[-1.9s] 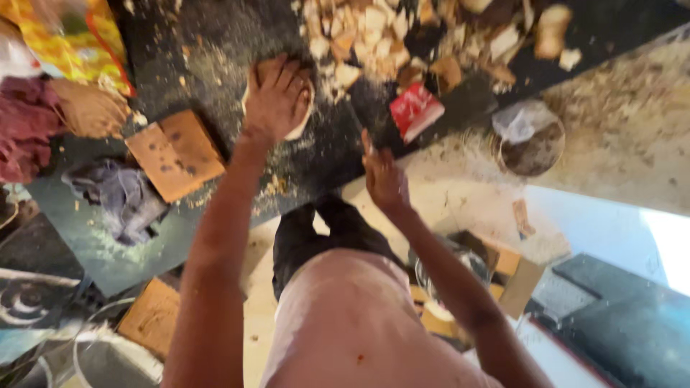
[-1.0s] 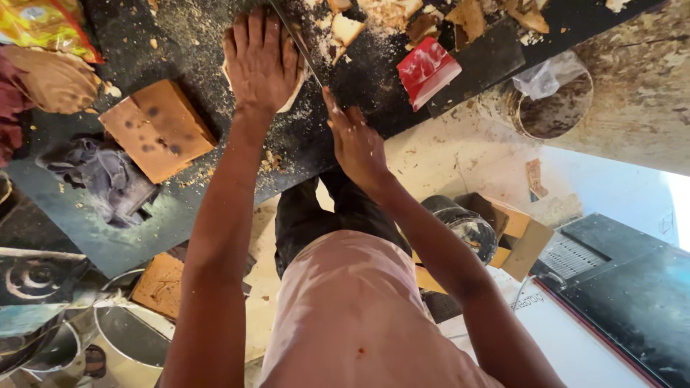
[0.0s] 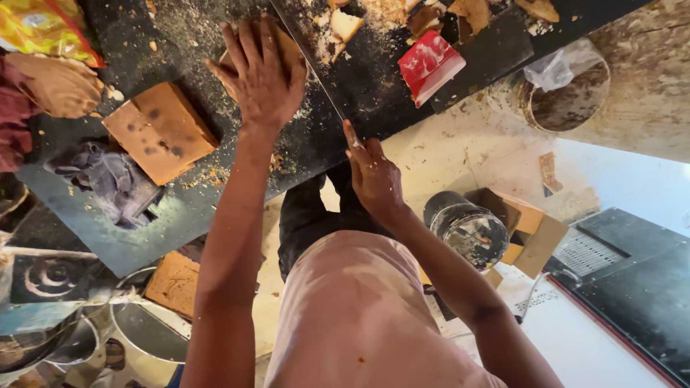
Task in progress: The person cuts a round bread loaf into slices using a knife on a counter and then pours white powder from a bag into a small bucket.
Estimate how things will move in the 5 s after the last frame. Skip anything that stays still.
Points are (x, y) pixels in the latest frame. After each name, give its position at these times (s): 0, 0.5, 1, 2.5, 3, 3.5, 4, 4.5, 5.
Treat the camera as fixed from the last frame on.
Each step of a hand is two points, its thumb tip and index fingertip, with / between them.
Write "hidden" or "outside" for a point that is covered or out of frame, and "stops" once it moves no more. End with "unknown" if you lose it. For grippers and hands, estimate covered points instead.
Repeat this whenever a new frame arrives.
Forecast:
round bread loaf: (264, 67) (278, 66) (267, 58) (272, 78) (278, 80) (329, 91) (386, 96) (411, 28) outside
long knife with wooden handle: (320, 83) (314, 85) (301, 53) (312, 86) (315, 73) (366, 43) (471, 45) hidden hidden
left hand: (300, 66)/(263, 18) (290, 53)/(259, 20) (286, 51)/(257, 19) (289, 62)/(280, 36) (294, 52)/(287, 42) (315, 54)/(281, 23) (326, 36)/outside unknown
right hand: (353, 155)/(348, 122) (360, 153)/(347, 118) (347, 135)/(337, 100) (342, 169)/(339, 135) (332, 161)/(336, 128) (394, 128)/(406, 98) (481, 136)/(498, 96) (551, 131)/(564, 100) (512, 112)/(510, 84)

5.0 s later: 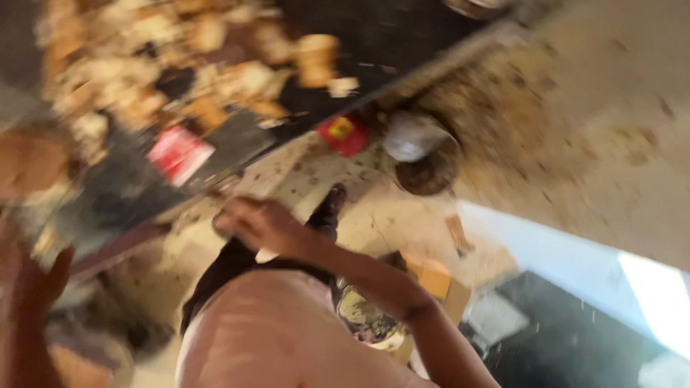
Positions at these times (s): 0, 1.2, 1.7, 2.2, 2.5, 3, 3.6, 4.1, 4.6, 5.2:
round bread loaf: (27, 164) (14, 247) (36, 235) (46, 230) (55, 227) (32, 248) (31, 249) (17, 252) (28, 250) (58, 227)
long knife with wooden handle: hidden (83, 210) (80, 212) (77, 203) (121, 214) (69, 186) (69, 186) (68, 190) (59, 234) (66, 222)
right hand: (231, 224)/(221, 202) (133, 266)/(111, 244) (128, 263)/(106, 241) (130, 257)/(107, 234) (165, 270)/(149, 247) (31, 232)/(6, 215) (73, 223)/(71, 201) (128, 202)/(113, 176) (126, 256)/(123, 235) (131, 252)/(108, 230)

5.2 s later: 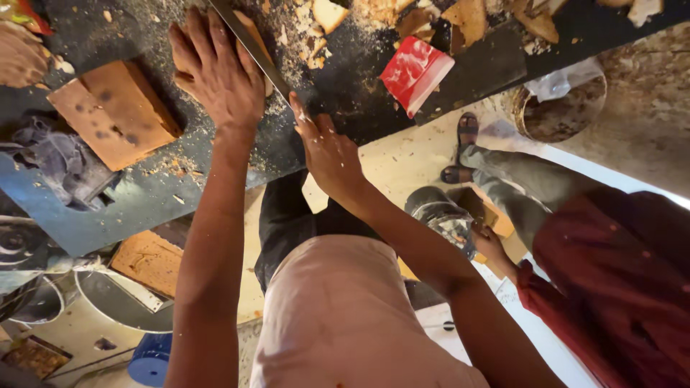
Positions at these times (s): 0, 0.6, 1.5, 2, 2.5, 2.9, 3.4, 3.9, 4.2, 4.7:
round bread loaf: (224, 63) (225, 57) (221, 69) (220, 67) (215, 67) (205, 76) (225, 83) (208, 89) (190, 81) (190, 77)
long knife with wooden handle: (264, 65) (278, 65) (280, 110) (275, 86) (270, 83) (335, 57) (666, 102) (381, 100) (248, 88) (245, 71)
left hand: (241, 38)/(209, 8) (245, 35)/(215, 4) (251, 45)/(238, 21) (272, 97)/(236, 24) (242, 52)/(221, 14) (230, 64)/(186, 15) (263, 103)/(217, 54) (223, 90)/(178, 47) (207, 62)/(169, 20) (209, 65)/(170, 21)
right hand: (299, 129)/(293, 94) (306, 131)/(306, 100) (301, 169)/(302, 138) (306, 151)/(304, 117) (308, 158)/(303, 130) (360, 144)/(364, 115) outside (382, 135)/(379, 130) (283, 122)/(280, 89) (275, 104)/(270, 71)

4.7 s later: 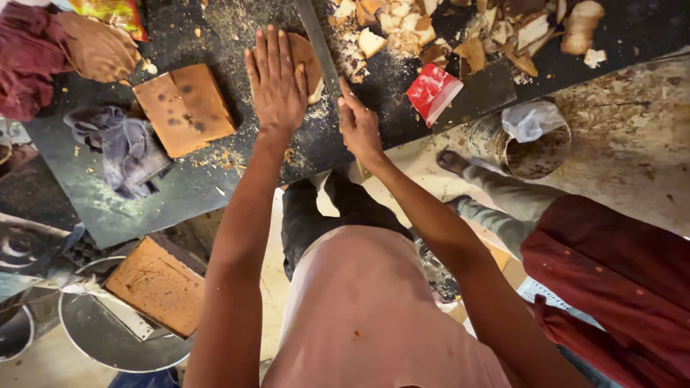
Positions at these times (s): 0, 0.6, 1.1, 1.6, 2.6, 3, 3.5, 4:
long knife with wooden handle: (329, 70) (325, 67) (327, 67) (326, 67) (325, 61) (323, 76) (329, 90) (326, 77)
right hand: (340, 103)/(340, 79) (338, 106)/(339, 82) (338, 103)/(339, 78) (337, 98)/(339, 75) (336, 96)/(336, 73) (338, 115)/(338, 91) (339, 123)/(339, 98) (337, 114)/(338, 89)

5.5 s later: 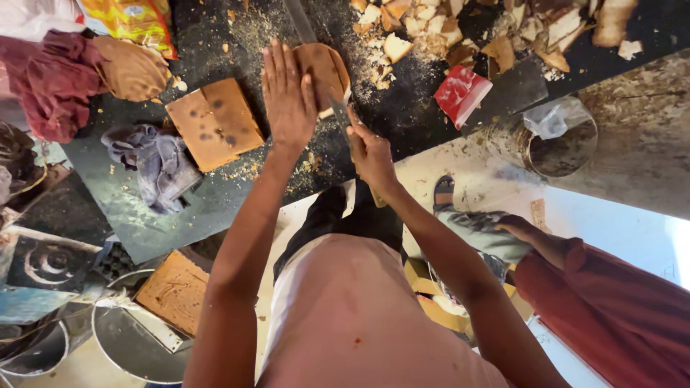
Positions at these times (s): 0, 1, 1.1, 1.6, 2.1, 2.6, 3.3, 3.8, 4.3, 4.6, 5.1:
long knife with wooden handle: (328, 92) (312, 93) (314, 95) (342, 95) (329, 112) (310, 115) (310, 120) (309, 129) (311, 122) (376, 106) (416, 82)
thin brown bread crust piece: hidden hidden hidden (334, 45) (337, 54) (337, 54) (337, 54) (337, 54) (337, 54) (337, 54) (353, 62)
left hand: (307, 74)/(286, 44) (307, 79)/(284, 50) (305, 78)/(281, 49) (280, 97)/(264, 75) (302, 99)/(272, 79) (278, 101)/(266, 79) (292, 92)/(271, 74) (290, 89)/(270, 70) (274, 95)/(262, 74) (294, 93)/(274, 68) (341, 62)/(347, 41)
right hand: (346, 129)/(344, 109) (340, 142)/(339, 119) (337, 138)/(336, 114) (361, 134)/(361, 110) (353, 152)/(353, 130) (342, 153)/(341, 130) (339, 158)/(338, 134) (336, 162)/(333, 139) (344, 154)/(343, 130) (385, 128)/(387, 103) (418, 92)/(431, 67)

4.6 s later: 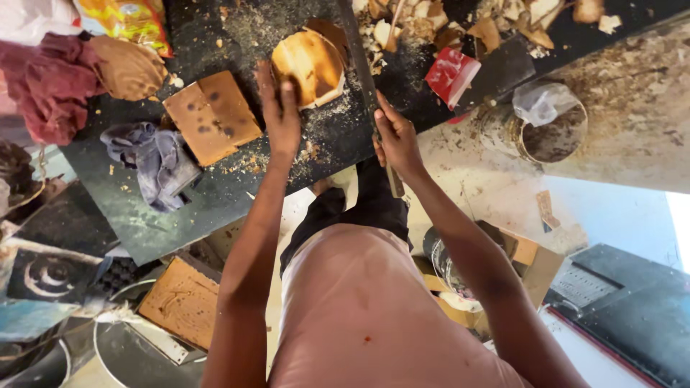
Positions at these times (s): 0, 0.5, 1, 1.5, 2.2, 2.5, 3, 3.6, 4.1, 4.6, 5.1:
round bread loaf: (308, 69) (301, 74) (301, 74) (298, 67) (331, 93) (337, 94) (322, 81) (325, 97) (314, 81) (333, 75) (338, 74)
long knife with wooden handle: (364, 78) (403, 57) (397, 42) (397, 42) (397, 42) (397, 42) (391, 32) (435, 59) (392, 66) (381, 77) (385, 87)
thin brown bread crust piece: (330, 32) (340, 46) hidden hidden hidden hidden hidden hidden hidden hidden hidden
left hand: (284, 83)/(263, 59) (329, 51)/(333, 30) unknown
right hand: (377, 113)/(376, 88) (407, 76)/(418, 51) (346, 109)/(357, 75) (316, 75)/(317, 35) (351, 113)/(368, 94) (359, 81)/(370, 58) (411, 75)/(408, 53) (415, 123)/(408, 115) (374, 129)/(385, 100) (368, 132)/(380, 107) (369, 143)/(381, 121)

